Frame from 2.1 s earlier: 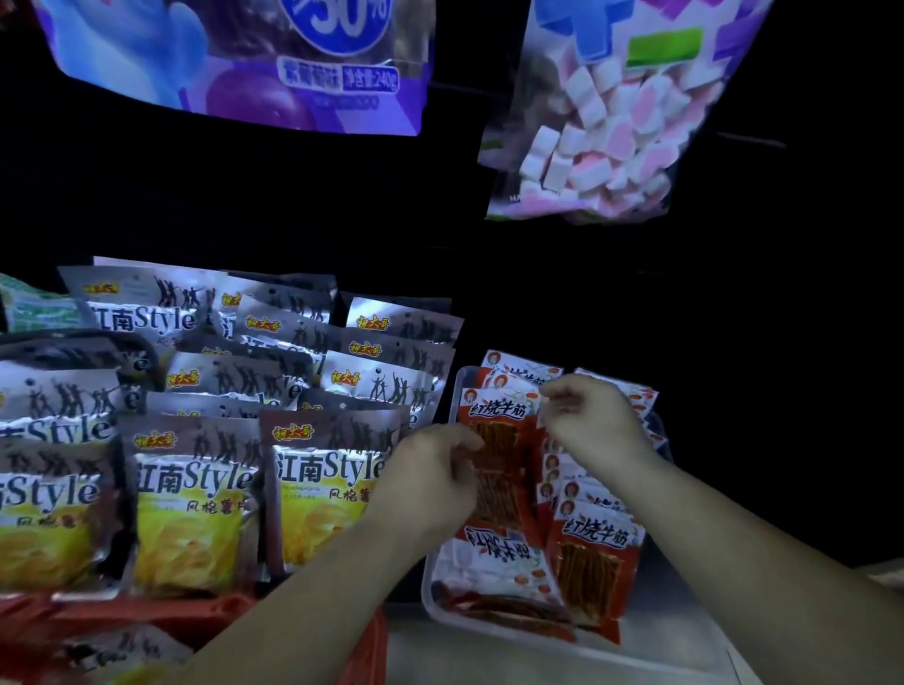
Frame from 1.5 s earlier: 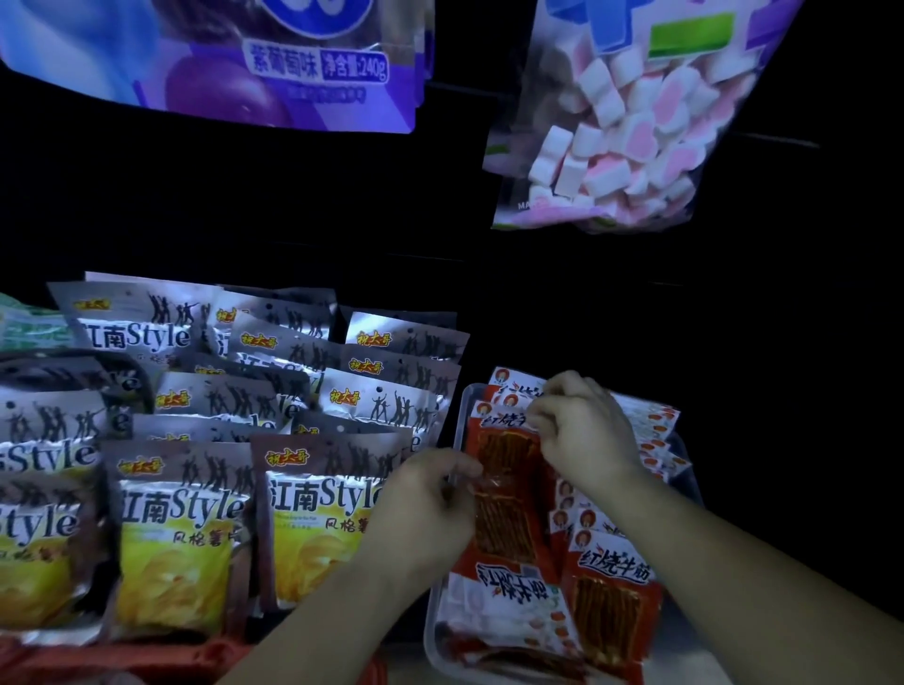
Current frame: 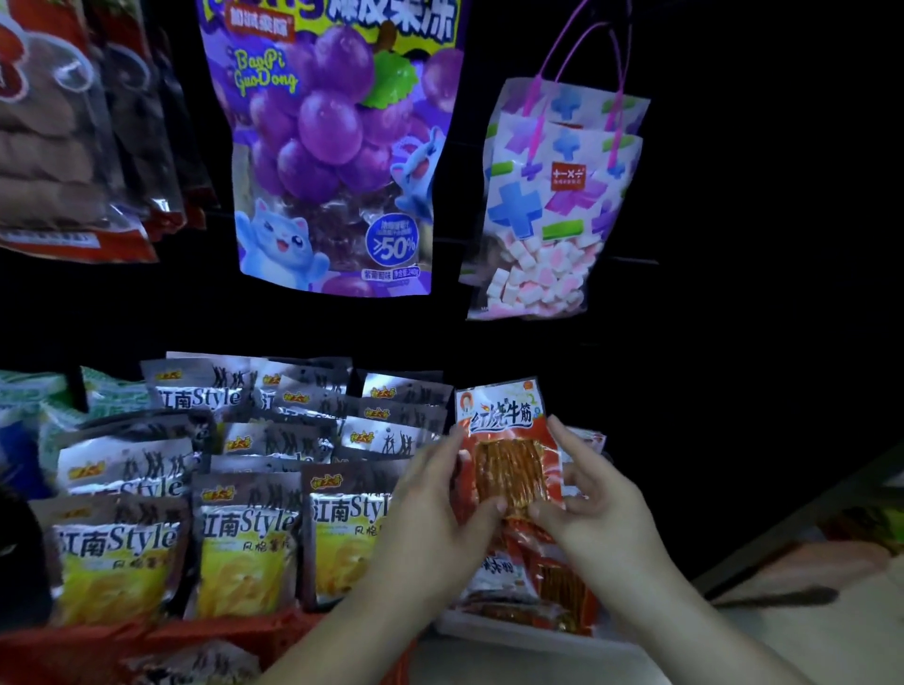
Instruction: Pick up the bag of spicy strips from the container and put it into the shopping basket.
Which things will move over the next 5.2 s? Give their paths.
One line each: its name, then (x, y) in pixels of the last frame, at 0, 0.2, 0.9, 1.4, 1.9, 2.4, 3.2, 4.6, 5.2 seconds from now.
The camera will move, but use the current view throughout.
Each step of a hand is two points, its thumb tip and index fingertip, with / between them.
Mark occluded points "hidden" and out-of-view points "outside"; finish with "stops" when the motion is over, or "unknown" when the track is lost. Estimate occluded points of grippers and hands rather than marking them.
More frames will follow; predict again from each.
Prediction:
red and white spicy strip packet: (508, 460) (506, 445) (507, 455) (500, 452) (511, 456) (527, 472) (533, 488) (491, 464) (518, 455)
left hand: (501, 487)/(469, 415) (532, 489)/(520, 435) (498, 510)/(474, 427) (494, 502)/(463, 416) (508, 527)/(469, 425) (519, 550)/(553, 499) (511, 501)/(499, 486) (462, 482)/(476, 468) (491, 435)/(471, 406)
right hand: (526, 500)/(548, 410) (529, 490)/(530, 429) (537, 484)/(557, 412) (521, 513)/(546, 419) (545, 519)/(537, 433) (539, 474)/(538, 434) (558, 456)/(558, 431) (507, 438)/(509, 440) (519, 427)/(538, 410)

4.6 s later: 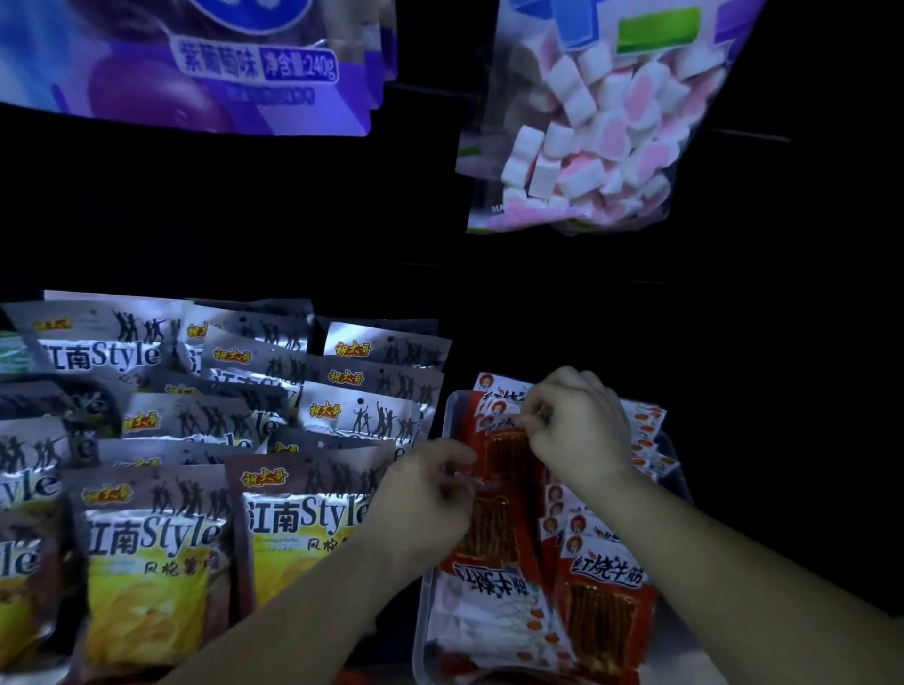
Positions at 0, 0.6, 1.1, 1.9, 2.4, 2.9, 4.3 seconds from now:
red and white spicy strip packet: (504, 455) (558, 476) (617, 478) (583, 452) (539, 467) (514, 460) (504, 456)
left hand: (460, 482)/(481, 463) (506, 438)/(468, 382) (591, 562)/(509, 383) (533, 554)/(492, 372) (503, 537)/(405, 347) (511, 561)/(492, 404) (455, 482)/(482, 463)
right hand: (527, 415)/(530, 418) (563, 428)/(593, 388) (627, 540)/(673, 393) (618, 567)/(652, 357) (585, 522)/(625, 367) (579, 569)/(576, 411) (516, 438)/(527, 396)

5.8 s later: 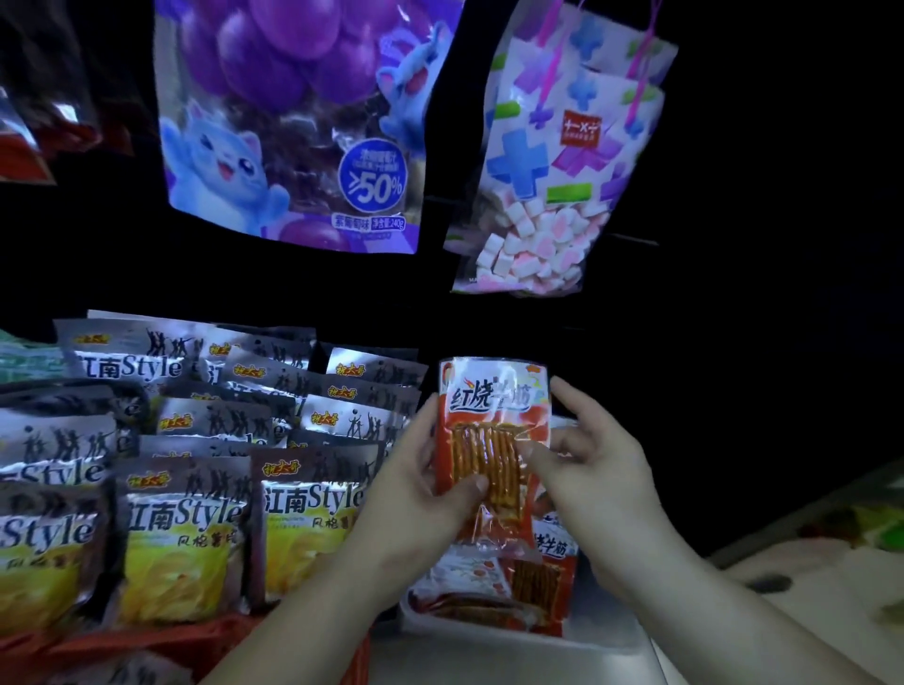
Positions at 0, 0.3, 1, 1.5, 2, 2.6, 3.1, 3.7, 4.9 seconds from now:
red and white spicy strip packet: (493, 449) (498, 452) (497, 448) (535, 466) (499, 510) (465, 451) (463, 450) (471, 427) (491, 425)
left hand: (486, 477)/(454, 390) (516, 486)/(509, 411) (486, 500)/(471, 412) (511, 563)/(537, 578) (474, 478)/(482, 452) (419, 471)/(437, 457) (427, 472)/(444, 453) (444, 450)/(441, 425) (511, 469)/(493, 389)
right hand: (526, 441)/(552, 372) (522, 448)/(527, 408) (522, 495)/(519, 432) (543, 439)/(543, 423) (522, 475)/(524, 424) (467, 522)/(462, 488) (477, 436)/(484, 418) (478, 399)/(478, 399) (521, 486)/(544, 397)

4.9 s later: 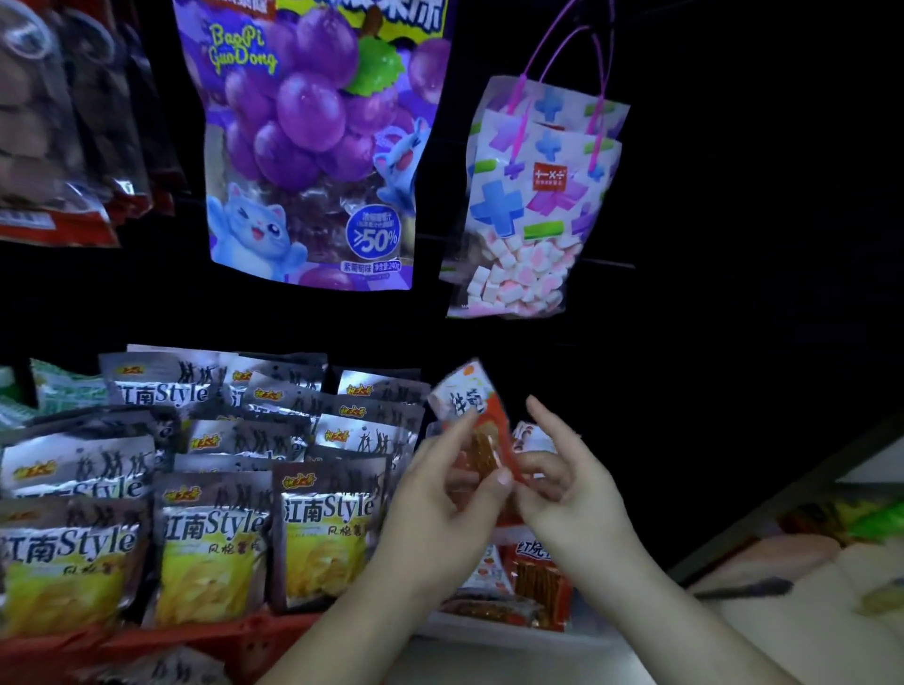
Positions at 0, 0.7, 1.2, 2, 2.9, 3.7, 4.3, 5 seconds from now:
red and white spicy strip packet: (479, 434) (484, 461) (526, 484) (465, 466) (472, 428) (496, 460) (477, 453) (491, 467)
left hand: (496, 470)/(478, 403) (475, 490)/(462, 424) (522, 555)/(531, 505) (435, 488)/(457, 467) (432, 452)/(432, 416) (444, 472)/(436, 397) (504, 485)/(479, 405) (486, 511)/(483, 450)
right hand: (507, 486)/(523, 408) (505, 480)/(505, 439) (536, 461)/(541, 426) (465, 466)/(466, 457) (488, 407)/(482, 398) (517, 475)/(556, 413) (507, 492)/(509, 430) (523, 467)/(525, 428)

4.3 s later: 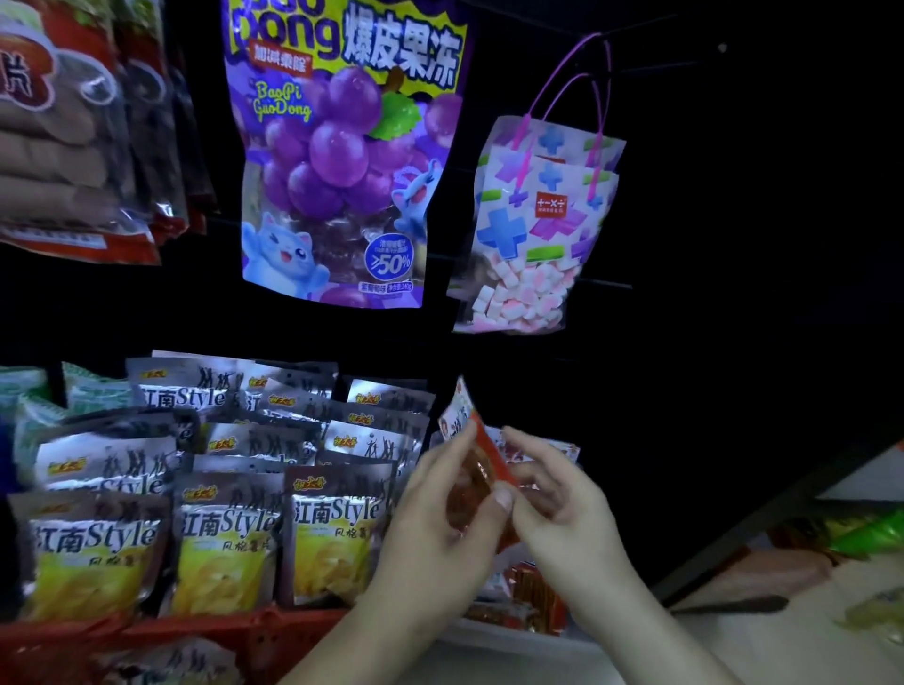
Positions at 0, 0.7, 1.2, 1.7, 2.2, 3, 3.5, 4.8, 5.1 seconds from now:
red and white spicy strip packet: (477, 459) (491, 473) (515, 482) (464, 472) (471, 464) (468, 468) (463, 442) (493, 477) (492, 469)
left hand: (501, 488)/(480, 415) (485, 513)/(483, 456) (500, 573)/(516, 581) (434, 493)/(453, 483) (438, 494)/(458, 485) (436, 480)/(452, 465) (430, 469)/(445, 456) (489, 512)/(472, 435) (508, 506)/(471, 411)
right hand: (504, 495)/(507, 438) (520, 473)/(522, 437) (531, 459)/(537, 422) (476, 466)/(476, 467) (481, 541)/(451, 533) (479, 449)/(483, 450) (489, 419)/(482, 417) (503, 487)/(531, 407) (519, 489)/(524, 409)

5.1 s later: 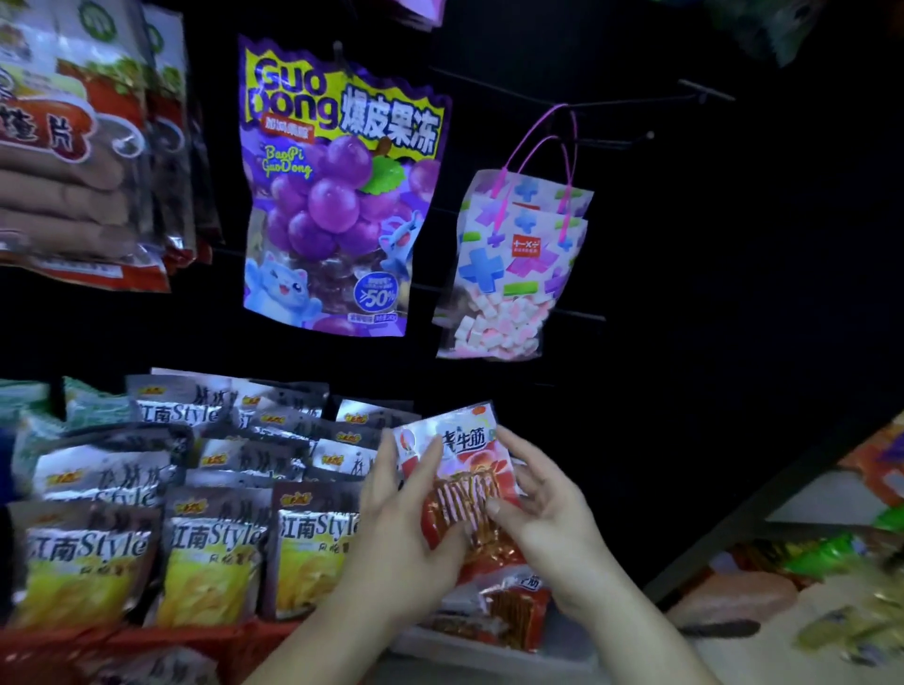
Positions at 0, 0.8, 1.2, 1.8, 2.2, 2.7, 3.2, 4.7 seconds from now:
red and white spicy strip packet: (460, 487) (448, 485) (467, 495) (491, 502) (479, 518) (469, 457) (447, 485) (443, 475)
left hand: (474, 522)/(444, 433) (441, 512)/(414, 435) (481, 562)/(486, 514) (464, 559)/(459, 505) (437, 550)/(451, 525) (406, 508)/(414, 494) (417, 500)/(430, 488) (425, 488)/(423, 460)
right hand: (487, 506)/(492, 433) (469, 488)/(475, 446) (496, 481)/(491, 455) (496, 500)/(508, 463) (501, 486)/(521, 473) (486, 448)/(484, 455) (465, 478)/(460, 466) (460, 447)/(455, 447)

